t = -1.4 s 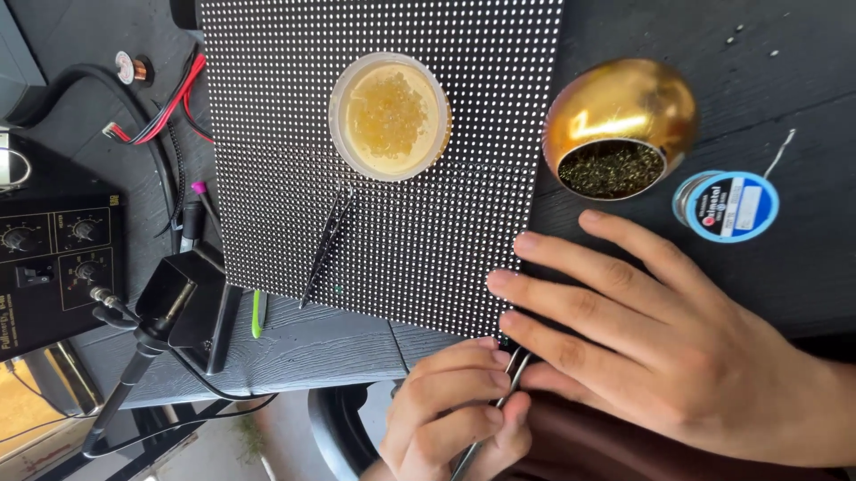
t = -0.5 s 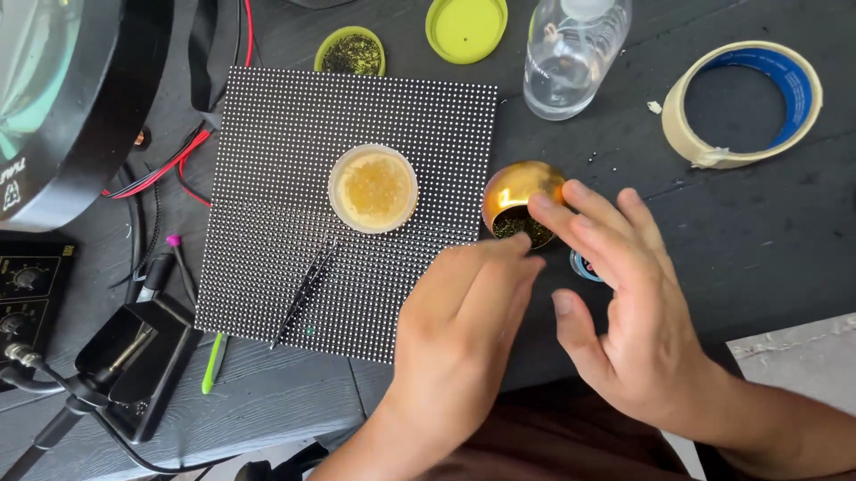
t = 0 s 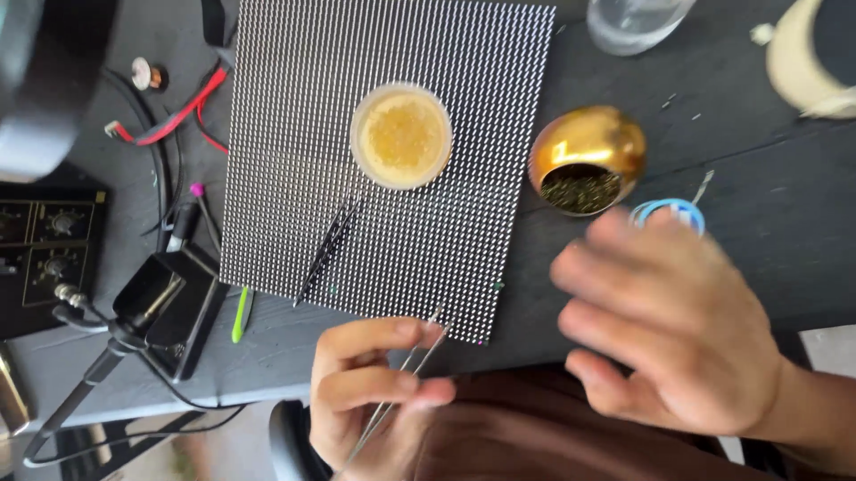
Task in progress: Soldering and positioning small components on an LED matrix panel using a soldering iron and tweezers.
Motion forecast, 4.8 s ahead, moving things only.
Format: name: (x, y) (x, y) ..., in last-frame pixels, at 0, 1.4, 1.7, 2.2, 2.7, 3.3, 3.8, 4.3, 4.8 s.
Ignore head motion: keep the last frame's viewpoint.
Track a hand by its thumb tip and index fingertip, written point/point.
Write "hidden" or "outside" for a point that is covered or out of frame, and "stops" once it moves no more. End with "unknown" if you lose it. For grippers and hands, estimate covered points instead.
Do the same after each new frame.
silver curved tweezers: (399, 387) (466, 346) (469, 345) (470, 350) (470, 348) (472, 342) stops
left hand: (439, 384)/(414, 387) (509, 356)/(492, 364) (513, 350)/(496, 361) (518, 356)/(501, 363) (514, 353)/(501, 364) (519, 349)/(501, 356) (513, 335)/(504, 356) (510, 337)/(504, 358) (511, 343)/(501, 359)
right hand: (573, 361)/(572, 308) (519, 329)/(499, 266) (528, 321)/(504, 262) (531, 316)/(506, 253) stops

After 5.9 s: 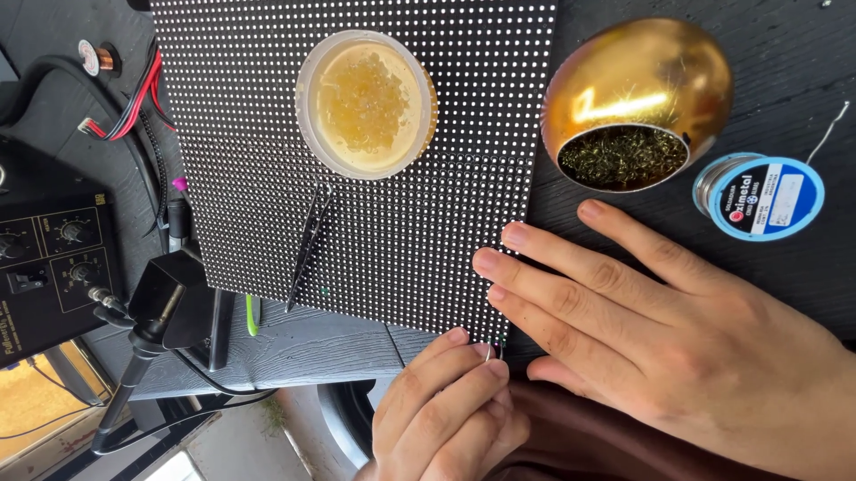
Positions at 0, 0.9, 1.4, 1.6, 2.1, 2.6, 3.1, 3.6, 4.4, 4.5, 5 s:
silver curved tweezers: (456, 382) (423, 449) (528, 419) outside (357, 475) (357, 461) (361, 453) stops
left hand: (504, 378)/(492, 403) (453, 451)/(423, 462) (556, 354)/(598, 324) outside (397, 455)/(364, 466) (398, 429)/(375, 440) (403, 417)/(378, 433) stops
right hand: (523, 359)/(487, 278) (515, 384)/(473, 301) (485, 421)/(495, 369) (481, 430)/(471, 362) (467, 404)/(425, 322) (448, 395)/(396, 314) (447, 393)/(393, 314) (444, 391)/(396, 310) (443, 394)/(391, 316) stops

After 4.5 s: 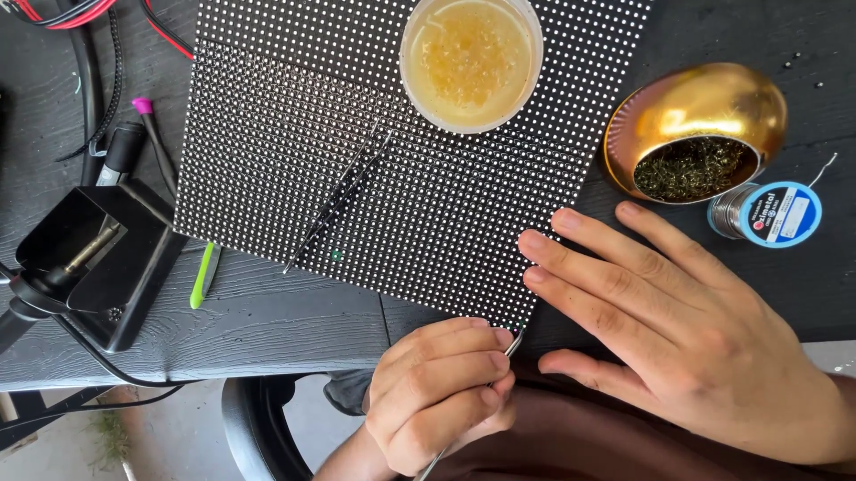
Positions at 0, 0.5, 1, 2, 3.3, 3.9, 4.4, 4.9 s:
silver curved tweezers: (465, 414) (466, 414) (460, 415) (512, 439) (434, 419) (444, 418) stops
left hand: (512, 380)/(487, 396) (513, 376)/(488, 393) (505, 381)/(480, 395) (540, 460)/(515, 465) (472, 399)/(463, 402) (482, 398)/(473, 401) stops
right hand: (538, 356)/(525, 268) (540, 357)/(527, 270) (535, 359)/(522, 269) (562, 369)/(553, 347) (537, 354)/(532, 299) stops

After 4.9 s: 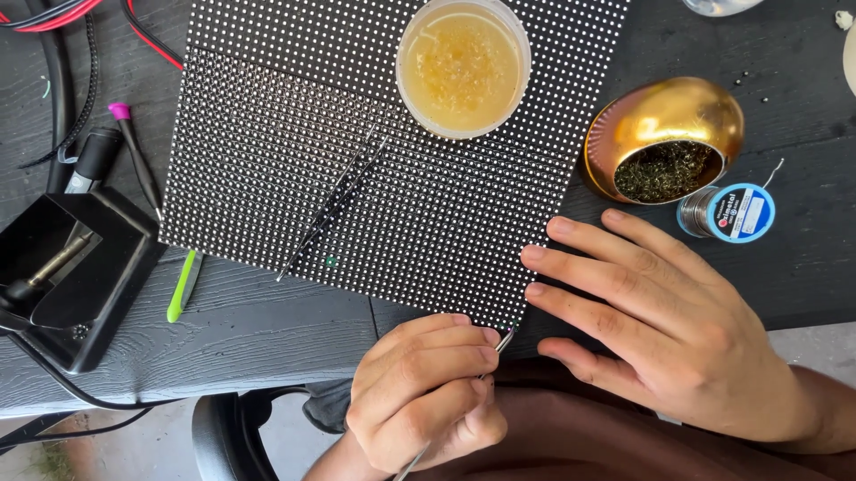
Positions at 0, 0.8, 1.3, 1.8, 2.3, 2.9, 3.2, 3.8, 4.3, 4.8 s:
silver curved tweezers: (453, 409) (452, 410) (453, 410) (454, 410) (445, 414) (439, 413) (433, 413) (414, 416) (427, 415) (416, 425)
left hand: (493, 386)/(477, 391) (490, 383)/(474, 391) (493, 387)/(477, 394) (491, 389)/(475, 394) (475, 392)/(469, 403) (461, 401)/(457, 402) (460, 387)/(452, 395) (431, 391)/(421, 401) (451, 392)/(441, 401) (436, 400)/(431, 412)
right hand: (535, 343)/(531, 290) (536, 345)/(529, 288) (535, 345)/(531, 288) (535, 345)/(531, 288) (536, 346)/(530, 289) (533, 349)/(529, 293) (527, 360)/(519, 311) stops

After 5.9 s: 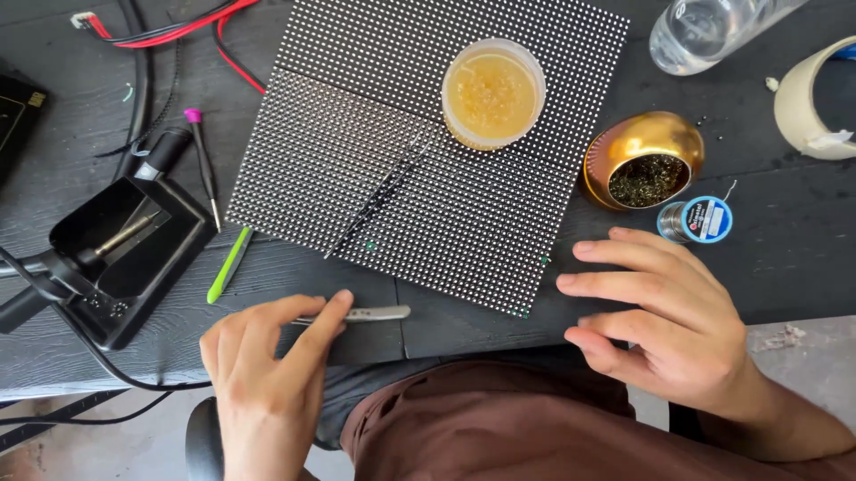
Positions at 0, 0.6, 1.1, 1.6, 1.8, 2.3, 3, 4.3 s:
black soldering iron: (37, 294) (37, 294) outside (404, 359) (508, 313) (466, 305) (499, 326) (577, 354)
blue solder wire spool: (697, 220) (697, 220) (697, 220) (712, 217) (722, 227) (704, 263) (679, 264) (761, 228)
gold tip cleaner with brass wool: (643, 160) (643, 160) (643, 160) (643, 160) (643, 160) (629, 192) (681, 181) (681, 181)
left hand: (327, 316)/(344, 295) outside outside outside/(355, 436) (653, 345)/(655, 320) (653, 333)/(633, 287) (613, 379)/(600, 338) (758, 352)/(743, 329)
right hand: (572, 328)/(587, 332) (571, 343)/(590, 310) (705, 341)/(714, 317) (703, 247)/(744, 210) (740, 260)/(805, 204) (751, 262)/(796, 231) (701, 266)/(741, 235) outside

